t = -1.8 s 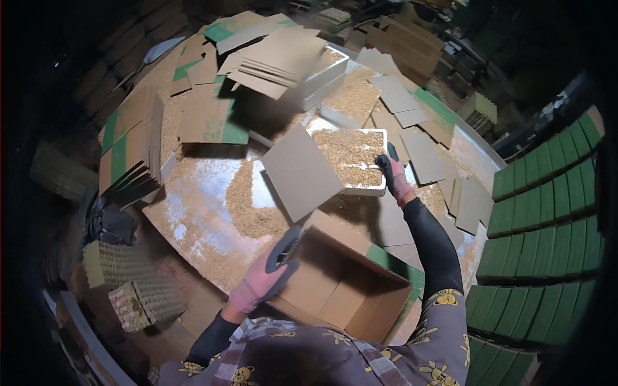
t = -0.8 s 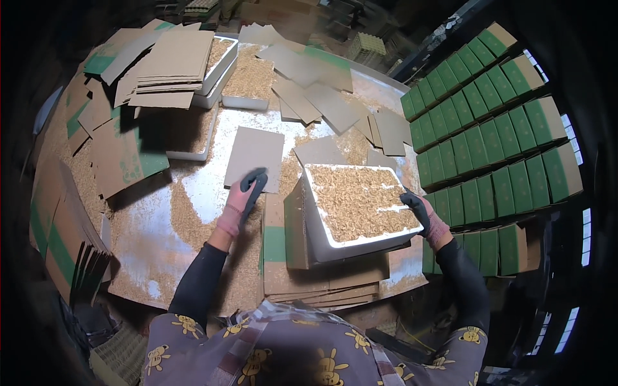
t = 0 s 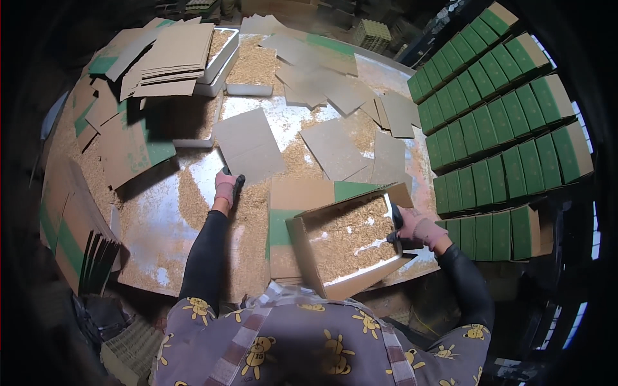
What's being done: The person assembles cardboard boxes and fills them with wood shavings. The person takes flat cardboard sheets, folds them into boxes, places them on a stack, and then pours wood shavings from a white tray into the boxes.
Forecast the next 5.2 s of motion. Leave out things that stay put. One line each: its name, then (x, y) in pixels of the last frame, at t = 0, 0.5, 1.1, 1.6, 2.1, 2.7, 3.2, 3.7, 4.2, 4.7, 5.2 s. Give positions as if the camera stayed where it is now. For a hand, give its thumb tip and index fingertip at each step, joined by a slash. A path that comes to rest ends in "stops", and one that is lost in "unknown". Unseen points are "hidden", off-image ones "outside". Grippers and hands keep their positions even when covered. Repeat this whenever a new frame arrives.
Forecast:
green and brown cardboard box: (350, 241) (348, 233) (326, 228) (521, 219) (534, 221) (539, 226) (544, 232) stops
plain cardboard sheet: (248, 147) (354, 238) hidden hidden hidden hidden hidden hidden hidden hidden hidden
green and brown cardboard box: (295, 207) (295, 207) (295, 207) (295, 207) (295, 207) (330, 210) (300, 245) (259, 298) (262, 247) (263, 234) (202, 258)
left hand: (242, 173)/(232, 164) (339, 279)/(348, 265) (274, 228)/(251, 208) (474, 195)/(473, 174) (534, 228)/(547, 215) (284, 225)/(273, 194) (263, 284)/(265, 254) (218, 261)/(237, 229) (252, 244)/(267, 222) (223, 217)/(217, 191) (283, 290)/(309, 283)
right hand: (391, 233)/(391, 208) (400, 216)/(401, 196) (355, 231)/(362, 203) (523, 263)/(528, 255) (521, 248)/(527, 254) (370, 235)/(375, 223) (372, 247)/(375, 230) (366, 201)/(371, 171) (313, 191)/(343, 149) (290, 275)/(301, 217) (321, 246)/(328, 216)

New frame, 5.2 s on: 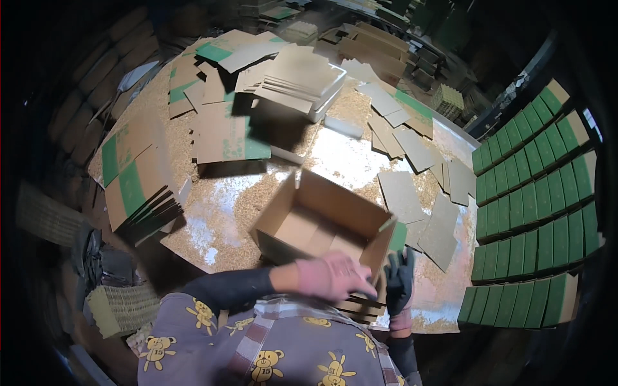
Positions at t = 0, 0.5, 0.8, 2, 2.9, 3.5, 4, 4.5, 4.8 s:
green and brown cardboard box: (323, 232) (318, 240) (305, 226) (315, 237) (360, 223) (342, 233) (353, 233) (361, 250) (377, 240)
white foam tray of shavings: (330, 85) (330, 85) (323, 86) (347, 113) (361, 219) (366, 233) (366, 233) (366, 233) hidden
plain cardboard sheet: (436, 244) (436, 244) (436, 244) (436, 244) (436, 244) (428, 244) (420, 258) (379, 224) (378, 221)
left hand: (347, 292)/(370, 292) (269, 234)/(264, 204) (267, 223)/(262, 204) (269, 216)/(266, 201) (319, 187)/(321, 176) (302, 197)/(302, 182) (308, 195)/(308, 180) (331, 191)/(329, 174) (382, 235)/(393, 215)
right hand: (384, 268)/(394, 247) (330, 103)/(335, 99) (310, 94)/(326, 92) (377, 118)/(372, 117) (392, 223)/(402, 216) (416, 251)/(437, 243) (405, 271)/(423, 262) (364, 255)/(361, 236) (409, 242)/(426, 221)

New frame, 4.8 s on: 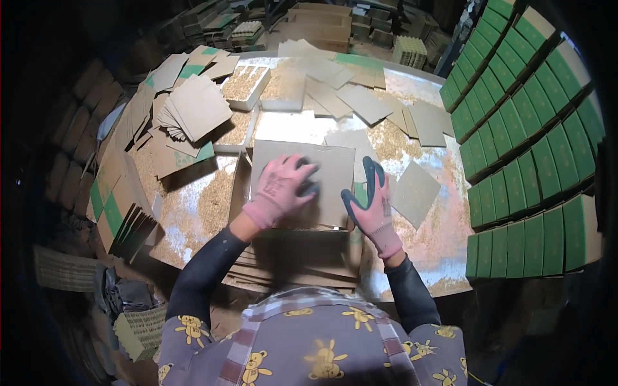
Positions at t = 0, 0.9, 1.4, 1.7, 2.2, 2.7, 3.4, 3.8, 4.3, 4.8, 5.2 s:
green and brown cardboard box: (295, 203) (279, 201) (516, 192) hidden (595, 224) hidden hidden hidden hidden hidden hidden
plain cardboard sheet: (309, 183) (280, 202) (280, 202) hidden hidden hidden hidden hidden hidden hidden hidden
green and brown cardboard box: (347, 223) (347, 223) (347, 223) (347, 223) (347, 223) (310, 229) (263, 218) (275, 218) (240, 192) (258, 210) (251, 200)
white foam tray of shavings: (245, 86) (245, 86) (245, 86) (245, 86) (245, 86) (245, 86) (245, 86) (245, 86) (245, 86) (245, 86) (256, 109)
left hand: (310, 197)/(316, 171) (255, 190)/(248, 178) (408, 158)/(414, 146) unknown
right hand: (343, 196)/(357, 168) (320, 207)/(344, 194) (551, 253)/(554, 234) unknown

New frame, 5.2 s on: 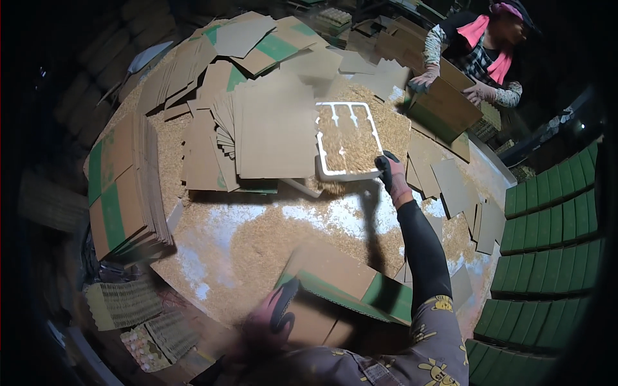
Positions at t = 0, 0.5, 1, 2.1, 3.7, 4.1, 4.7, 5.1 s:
green and brown cardboard box: (338, 318) (335, 334) (363, 317) (370, 334) (369, 305) (466, 340) hidden hidden
white foam tray of shavings: (348, 141) (386, 171) (405, 312) (378, 340) hidden hidden hidden hidden
plain cardboard sheet: (275, 130) (275, 130) (275, 130) (383, 304) (352, 278) (352, 278) hidden hidden
left hand: (287, 317)/(289, 285) (295, 308)/(291, 278) (344, 258)/(348, 243) (353, 328)/(367, 323) (332, 276)/(320, 248) (406, 284)/(412, 275) unknown
right hand: (381, 152)/(379, 155) (421, 183)/(413, 176) (450, 316)/(444, 301) (436, 303)/(457, 286) (388, 315)/(407, 293) (476, 380)/(490, 359) unknown

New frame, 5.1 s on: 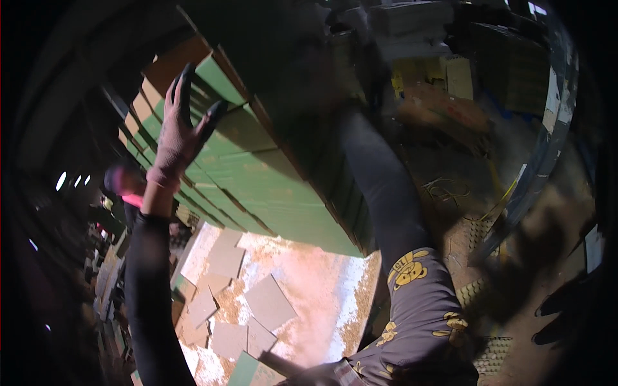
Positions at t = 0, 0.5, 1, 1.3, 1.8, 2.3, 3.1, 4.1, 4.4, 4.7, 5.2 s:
stack of plain cardboard sheets: outside outside outside outside outside (193, 384) (197, 359) stops
stack of flattened green and brown boxes: hidden outside outside outside outside outside outside (285, 383) stops
left hand: (208, 113)/(182, 72) outside outside outside outside outside outside unknown
right hand: (299, 45)/(310, 37) (287, 362)/(283, 345) (288, 382)/(279, 367) outside outside (198, 370)/(197, 365) (297, 380)/(292, 363) unknown

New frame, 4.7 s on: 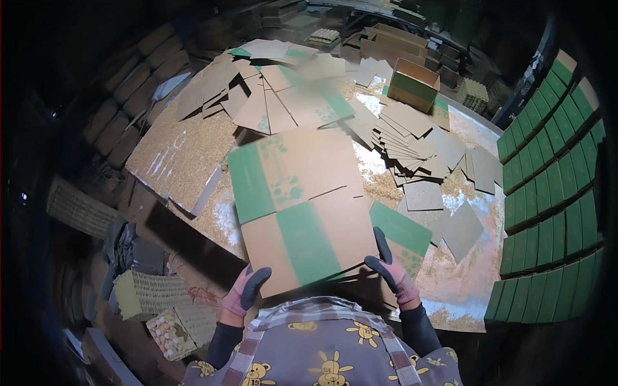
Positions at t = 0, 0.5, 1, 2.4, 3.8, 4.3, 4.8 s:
stack of flattened green and brown boxes: (299, 210) (332, 173) (335, 200) (356, 224) (308, 241) (366, 234) (350, 205)
small bundle of flattened green and brown boxes: hidden hidden (355, 99) (376, 105) stops
plain cardboard sheet: (463, 231) (463, 231) (463, 231) (463, 231) (450, 209) (444, 178) (444, 178)
flattened green and brown box: hidden hidden (335, 198) (357, 221) (306, 241) (374, 236) (357, 231)
left hand: (266, 268)/(270, 260) (284, 221)/(284, 201) (326, 119)/(325, 118) (248, 207)/(248, 205) (255, 239)/(247, 222) (341, 250)/(352, 215) (314, 178)/(332, 165)
right hand: (366, 259)/(371, 235) (391, 219)/(402, 198) (405, 191)/(403, 188) (401, 252)/(413, 237) (441, 227)/(451, 237) (440, 246)/(447, 235) (471, 213)/(500, 183)

